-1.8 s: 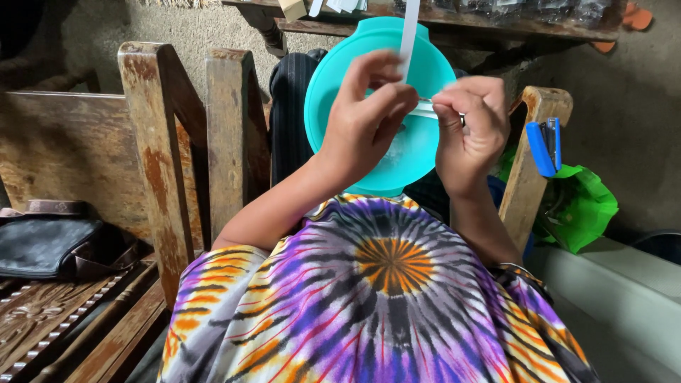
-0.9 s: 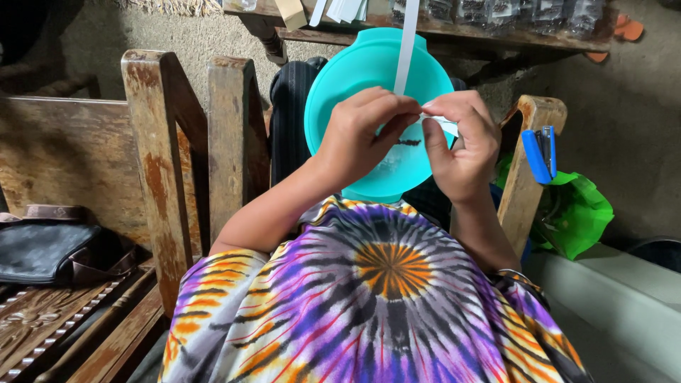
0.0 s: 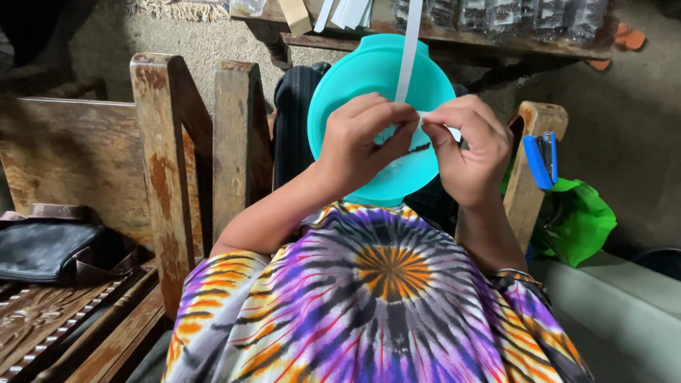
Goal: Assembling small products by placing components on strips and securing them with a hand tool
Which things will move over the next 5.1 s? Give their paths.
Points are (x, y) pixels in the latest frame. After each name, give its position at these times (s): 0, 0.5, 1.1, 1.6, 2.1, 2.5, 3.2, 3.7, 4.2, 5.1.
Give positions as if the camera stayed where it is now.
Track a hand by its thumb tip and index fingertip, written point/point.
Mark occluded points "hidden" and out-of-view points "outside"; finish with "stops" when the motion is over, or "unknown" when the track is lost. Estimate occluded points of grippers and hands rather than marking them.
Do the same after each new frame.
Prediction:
long white paper strip: (410, 51) (410, 51) (410, 51) (410, 51) (410, 51) (410, 51) (410, 51) (410, 51) (406, 55) (432, 62)
small clear packet of dark bits: (420, 134) (440, 126) (428, 123) (425, 108) (428, 120) (427, 125) (420, 121) (453, 117) (457, 117) (419, 131)
left hand: (414, 120)/(414, 120) (414, 134)/(437, 122) (418, 120)/(425, 111) (412, 104)/(415, 105) (421, 115)/(426, 105) (421, 125)/(426, 123) (412, 113)/(417, 116) (401, 106)/(397, 112) (386, 110)/(405, 102) (401, 103)/(436, 97)
right hand: (424, 115)/(426, 117) (460, 115)/(458, 114) (438, 119)/(443, 114) (440, 107)/(436, 104) (439, 110)/(440, 109) (433, 120)/(433, 120) (427, 111)/(425, 109) (460, 102)/(460, 111) (476, 105)/(474, 112) (426, 115)/(430, 119)

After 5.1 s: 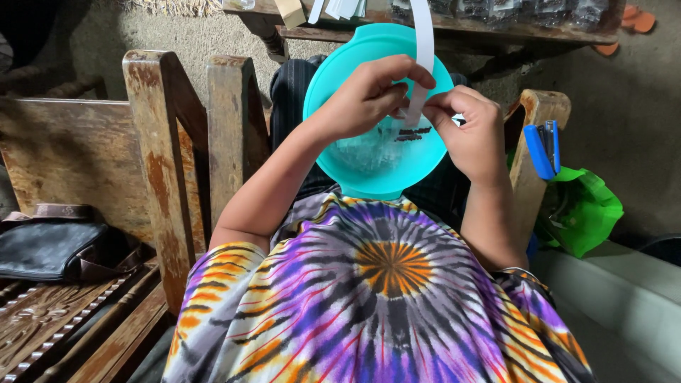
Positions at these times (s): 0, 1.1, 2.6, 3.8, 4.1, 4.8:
blue stapler: (543, 149) (543, 149) (543, 149) (546, 153) (524, 120) (436, 128)
left hand: (396, 95)/(431, 88) (385, 105)/(429, 99) (409, 101)/(404, 106) (400, 99)/(398, 102) (404, 102)/(402, 110) (415, 105)/(410, 108)
right hand: (422, 107)/(426, 110) (419, 113)/(425, 119) (425, 103)/(429, 110) (548, 132)/(557, 128) (557, 114)/(525, 81) (409, 143)/(431, 108)

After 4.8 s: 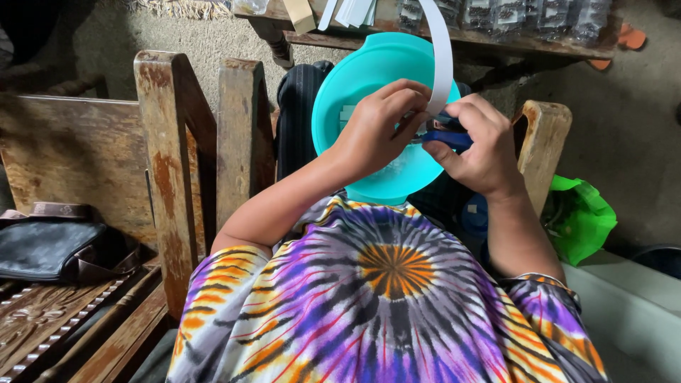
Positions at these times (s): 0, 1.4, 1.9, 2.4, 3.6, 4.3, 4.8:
blue stapler: (447, 134) (566, 116) (557, 132) (552, 150) stops
long white paper strip: (443, 53) (395, 40) (415, 49) (404, 49) (385, 50) stops
small clear packet of dark bits: (417, 133) (398, 109) (401, 115) (398, 105) (393, 115) hidden hidden
small clear packet of dark bits: hidden hidden hidden hidden (366, 125) (389, 116) (397, 115)
left hand: (427, 110)/(422, 113) (397, 75)/(402, 63) (403, 81)/(409, 73) (397, 78)/(398, 82) (354, 135)/(352, 138) (386, 110)/(390, 89) (390, 111)/(395, 79)
right hand: (420, 148)/(442, 114) (548, 106)/(581, 104) (552, 117)/(587, 107) (412, 101)/(413, 102) (404, 121)/(405, 113) (390, 112)/(394, 116) (400, 114)/(404, 115)

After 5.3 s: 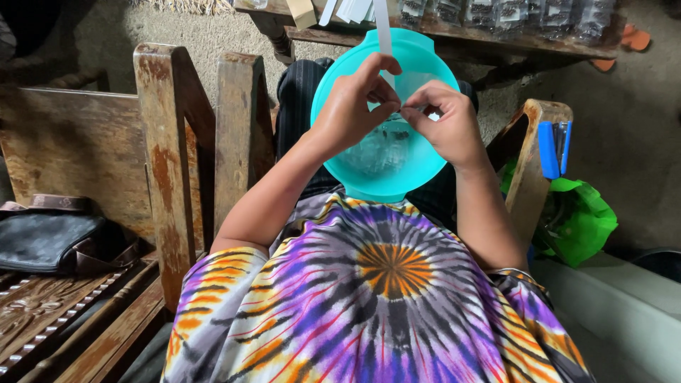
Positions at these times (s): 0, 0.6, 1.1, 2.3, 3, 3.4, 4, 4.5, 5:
small clear packet of dark bits: (402, 109) (408, 106) (416, 95) (420, 97) (413, 108) (416, 114) (414, 115) (410, 106) (414, 109)
left hand: (393, 108)/(397, 77) (392, 109)/(402, 67) (406, 95)/(387, 72) (410, 94)/(411, 83) (412, 97)/(417, 88) (410, 110)/(408, 106) (407, 92)/(409, 68) (400, 91)/(402, 94) (408, 96)/(407, 91)
right hand: (401, 109)/(407, 110) (403, 110)/(408, 111) (425, 86)/(429, 93) (434, 94)/(432, 88) (430, 93)/(431, 92) (426, 99)/(425, 102) (438, 99)/(433, 106) (478, 94)/(471, 95) (437, 102)/(433, 108)

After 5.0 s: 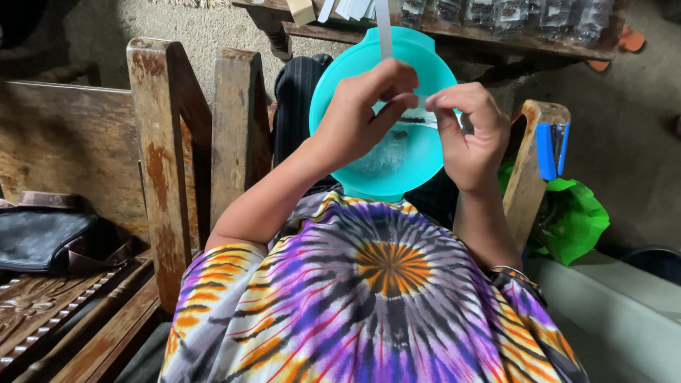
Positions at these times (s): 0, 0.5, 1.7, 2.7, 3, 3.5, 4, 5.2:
long white paper strip: (384, 34) (384, 34) (384, 34) (384, 34) (384, 34) (402, 39) (437, 44) (443, 47)
small clear packet of dark bits: hidden hidden hidden hidden (391, 112) (401, 117) (412, 123) (412, 130)
small clear packet of dark bits: (417, 110) (421, 102) (416, 103) (415, 98) (464, 88) (433, 102) (413, 109) (415, 115)
left hand: (411, 96)/(411, 92) (413, 100)/(418, 88) (413, 96)/(413, 91) (406, 91)/(406, 93) (372, 82)/(377, 77) (385, 78)/(404, 70) (396, 84)/(434, 66) (405, 96)/(442, 66)
right hand: (440, 103)/(436, 109) (430, 96)/(436, 89) (425, 93)/(426, 91) (423, 91)/(424, 93) (485, 80)/(485, 87) (450, 94)/(449, 98) (429, 96)/(431, 102) (430, 96)/(432, 103)

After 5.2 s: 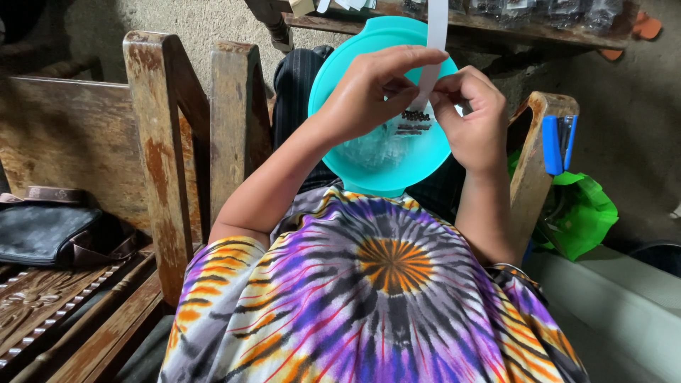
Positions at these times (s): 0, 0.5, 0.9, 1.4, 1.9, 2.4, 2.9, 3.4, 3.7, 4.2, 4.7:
blue stapler: (558, 144) (558, 144) (558, 144) (558, 144) (563, 131) (454, 104) (405, 118) (406, 116) (396, 116) (426, 107) (543, 136)
long white paper strip: (436, 40) (436, 43) (433, 39) (415, 30) (412, 37) (413, 40) (408, 37) (414, 38) (426, 37) (392, 27) (372, 38)
small clear packet of dark bits: (414, 124) (414, 123) (416, 121) (408, 108) (402, 112) (401, 122) hidden hidden hidden hidden hidden
small clear packet of dark bits: (417, 109) (417, 103) (418, 102) (413, 91) (410, 95) (410, 108) (403, 113) (401, 104) (401, 109) (389, 91) (374, 93)
left hand: (406, 89)/(444, 57) (413, 87)/(424, 73) (408, 88)/(416, 82) (399, 75)/(396, 73) (396, 77)/(391, 78) (403, 91)/(400, 92) (405, 92)/(401, 93) (422, 114)/(415, 89) (430, 136)/(421, 92) (399, 68)/(400, 66) (379, 60)/(383, 59)
right hand: (432, 90)/(434, 96) (437, 86)/(436, 93) (437, 85)/(435, 88) (551, 100)/(604, 81) (545, 131)/(572, 133) (462, 113)/(471, 70) (408, 129)/(434, 96) (407, 118)/(441, 101) (406, 123)/(440, 97) (455, 120)/(468, 79) (532, 128)/(563, 137)

